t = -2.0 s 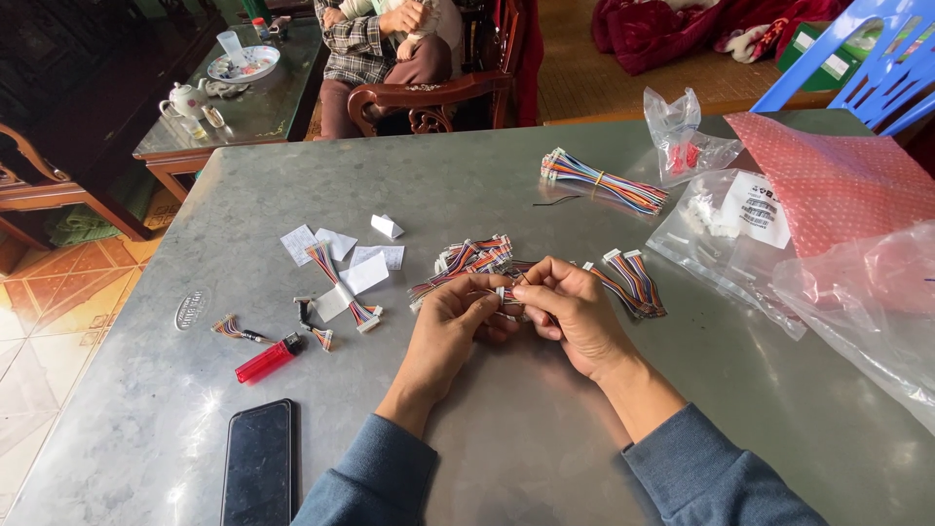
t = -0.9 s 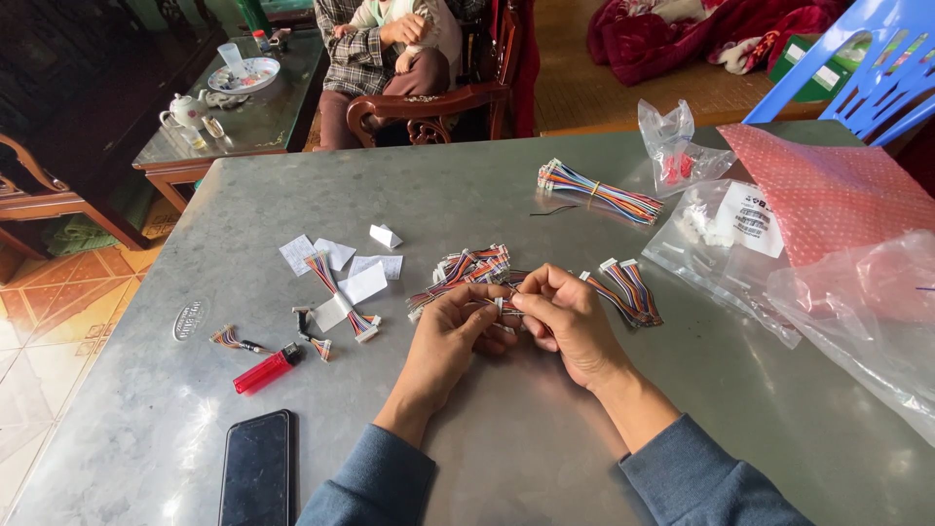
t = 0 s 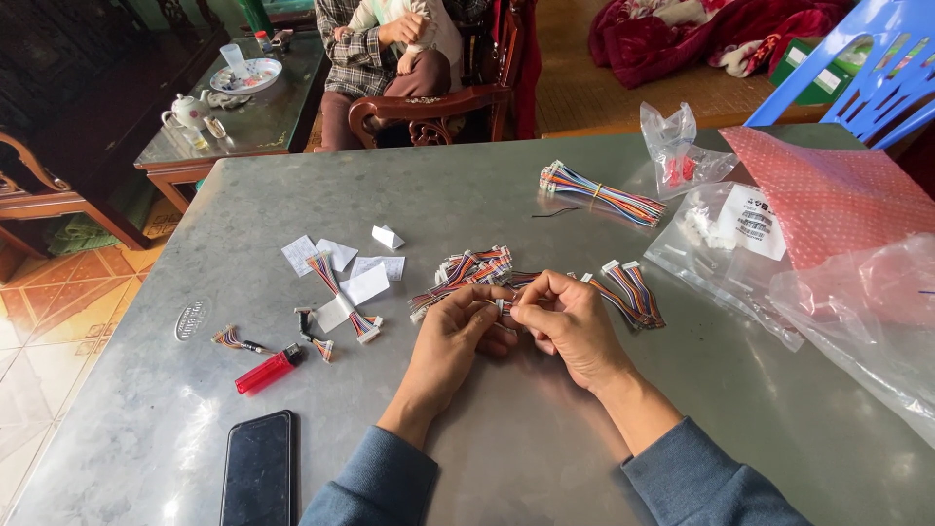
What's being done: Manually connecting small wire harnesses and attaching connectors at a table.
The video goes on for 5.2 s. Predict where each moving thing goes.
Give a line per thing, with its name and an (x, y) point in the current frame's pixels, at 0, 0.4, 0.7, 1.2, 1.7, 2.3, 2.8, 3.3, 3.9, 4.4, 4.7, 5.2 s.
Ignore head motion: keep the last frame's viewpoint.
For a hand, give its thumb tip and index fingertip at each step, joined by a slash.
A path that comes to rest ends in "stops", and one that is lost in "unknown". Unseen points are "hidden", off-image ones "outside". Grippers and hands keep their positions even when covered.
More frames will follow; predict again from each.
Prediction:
multicolored wire harness: (508, 307) (508, 307) (507, 307) (507, 309) (507, 302) (513, 283) (485, 288) (452, 291) hidden hidden hidden hidden
left hand: (496, 309)/(510, 295) (495, 310)/(510, 296) (496, 309)/(510, 297) (497, 309)/(509, 296) (501, 309)/(511, 285) (465, 317)/(473, 293) (450, 301)/(454, 284) (465, 300)/(464, 261) (476, 294)/(471, 293) (499, 309)/(507, 311) (520, 327)/(505, 304) (492, 323)/(503, 327)
right hand: (517, 316)/(525, 313) (517, 317)/(525, 314) (515, 316)/(523, 315) (514, 317)/(522, 315) (512, 308)/(522, 308) (565, 292)/(552, 268) (548, 293)/(534, 288) (520, 299)/(513, 293) (532, 288)/(534, 269) (515, 289)/(534, 258) (517, 289)/(527, 295) (500, 300)/(512, 318)

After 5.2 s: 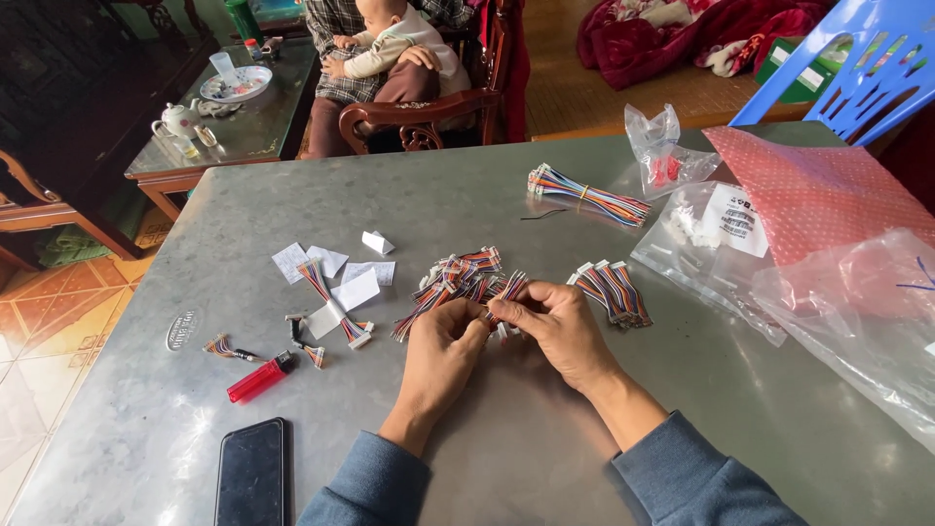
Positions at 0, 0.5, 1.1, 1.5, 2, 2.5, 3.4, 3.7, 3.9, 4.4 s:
multicolored wire harness: (505, 294) (519, 290) (524, 296) (515, 292) (509, 295) (499, 297) (499, 300) (496, 301) (495, 301) (503, 298)
left hand: (480, 325)/(491, 328) (486, 313)/(494, 318) (496, 335)/(495, 328) (491, 311)/(493, 301) (484, 301)/(486, 295) (475, 296)/(478, 285) (479, 298)/(490, 290) stops
right hand: (487, 302)/(499, 320) (505, 283)/(514, 297) (512, 281)/(514, 282) (509, 291)/(511, 291) (504, 299)/(510, 296) (494, 303)/(500, 303) (490, 312)/(495, 312) (490, 316)/(493, 314) (490, 311)/(492, 313) (492, 306)/(500, 303)

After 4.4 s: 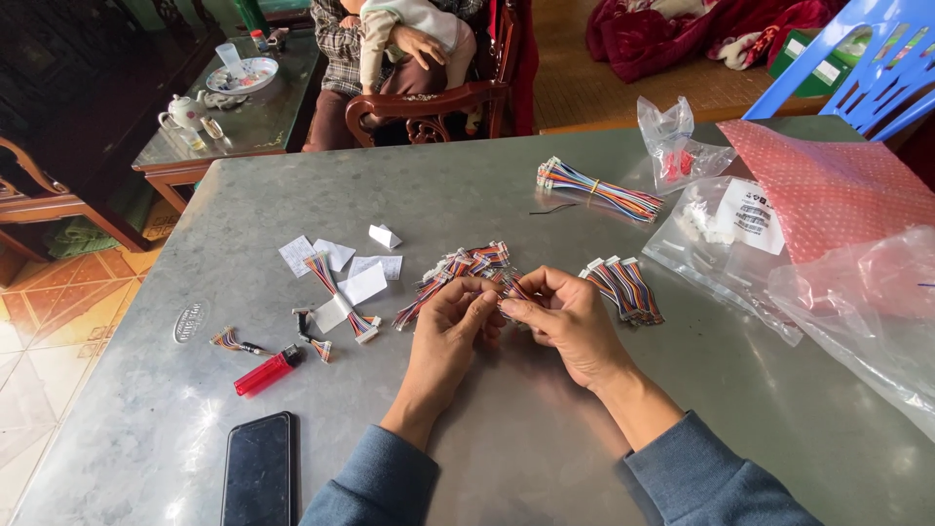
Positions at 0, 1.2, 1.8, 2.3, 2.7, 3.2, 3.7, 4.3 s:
left hand: (492, 293)/(500, 290) (484, 306)/(498, 283) (491, 293)/(501, 293) (496, 309)/(504, 278) (496, 310)/(504, 277) (499, 298)/(507, 286) (498, 295)/(504, 293) (496, 313)/(505, 282)
right hand: (502, 302)/(510, 299) (502, 320)/(510, 316) (503, 305)/(510, 302) (513, 309)/(521, 306) (514, 314)/(520, 310) (508, 314)/(510, 310) (503, 306)/(514, 301) (516, 311)/(526, 310)

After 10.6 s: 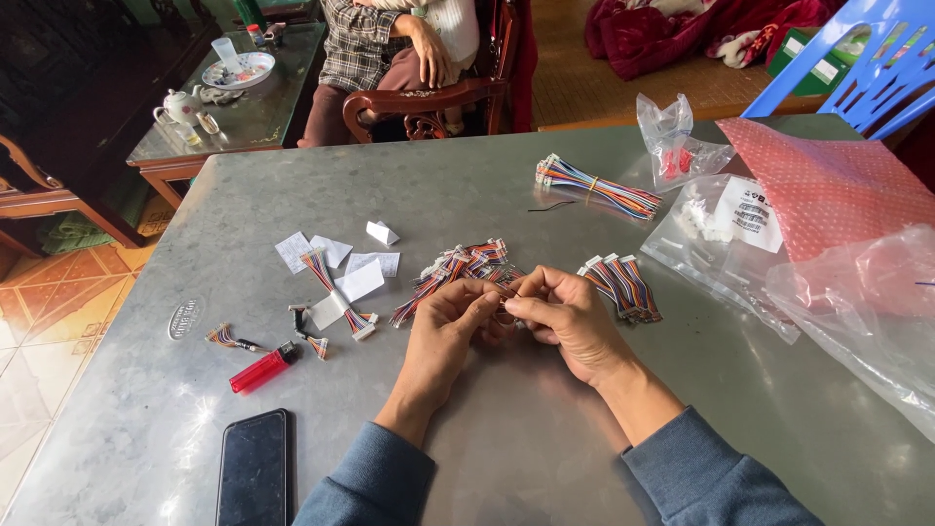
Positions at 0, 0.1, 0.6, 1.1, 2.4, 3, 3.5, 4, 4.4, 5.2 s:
multicolored wire harness: (508, 297) (508, 297) (509, 298) (509, 298) (507, 296) (504, 282) (500, 286) (487, 291) (501, 261) hidden
left hand: (496, 295)/(505, 291) (496, 297)/(507, 288) (491, 301)/(504, 280) (492, 304)/(504, 283) (493, 303)/(501, 284) (468, 308)/(466, 292) (463, 299)/(460, 298) (448, 294)/(450, 294) (452, 297)/(452, 291) (519, 334)/(492, 321)
right hand: (509, 306)/(520, 307) (511, 306)/(522, 307) (512, 309)/(525, 309) (509, 304)/(517, 294) (508, 305)/(518, 302) (540, 296)/(541, 291) (544, 295)/(543, 291) (547, 297)/(543, 292) (551, 276)/(540, 263) (536, 273)/(538, 273)

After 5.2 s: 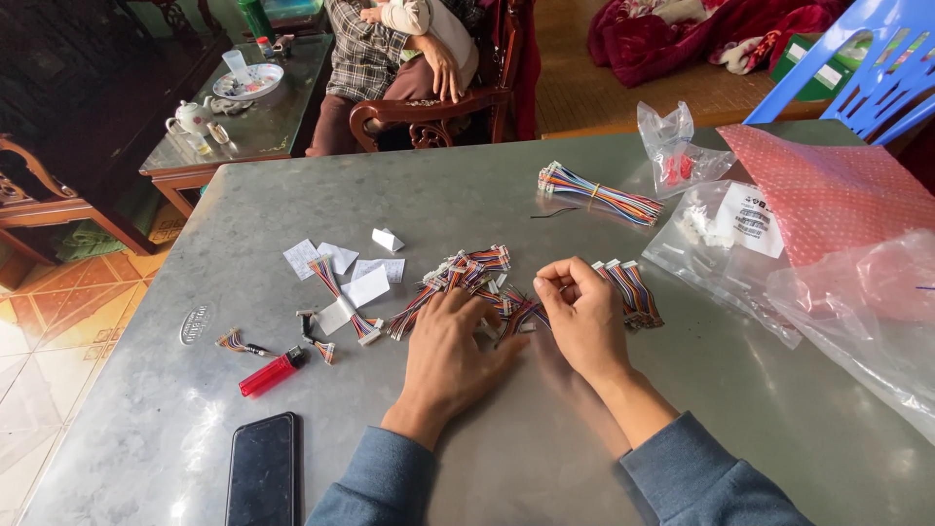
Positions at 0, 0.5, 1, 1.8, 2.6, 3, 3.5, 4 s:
multicolored wire harness: (526, 313) (526, 313) (522, 298) (522, 294) (517, 290) (507, 285) (556, 284) (547, 278)
left hand: (522, 339)/(496, 328) (486, 302)/(480, 309) (515, 323)/(512, 317) (521, 319)/(522, 334) (515, 320)/(518, 332) (503, 308)/(510, 319) (532, 348)/(536, 331) (525, 344)/(524, 336)
right hand: (539, 280)/(541, 280) (547, 266)/(546, 295) (513, 282)/(524, 302) (511, 291)/(516, 305) (550, 253)/(530, 276) (515, 285)/(520, 304) (544, 265)/(549, 266) (531, 283)/(534, 283)

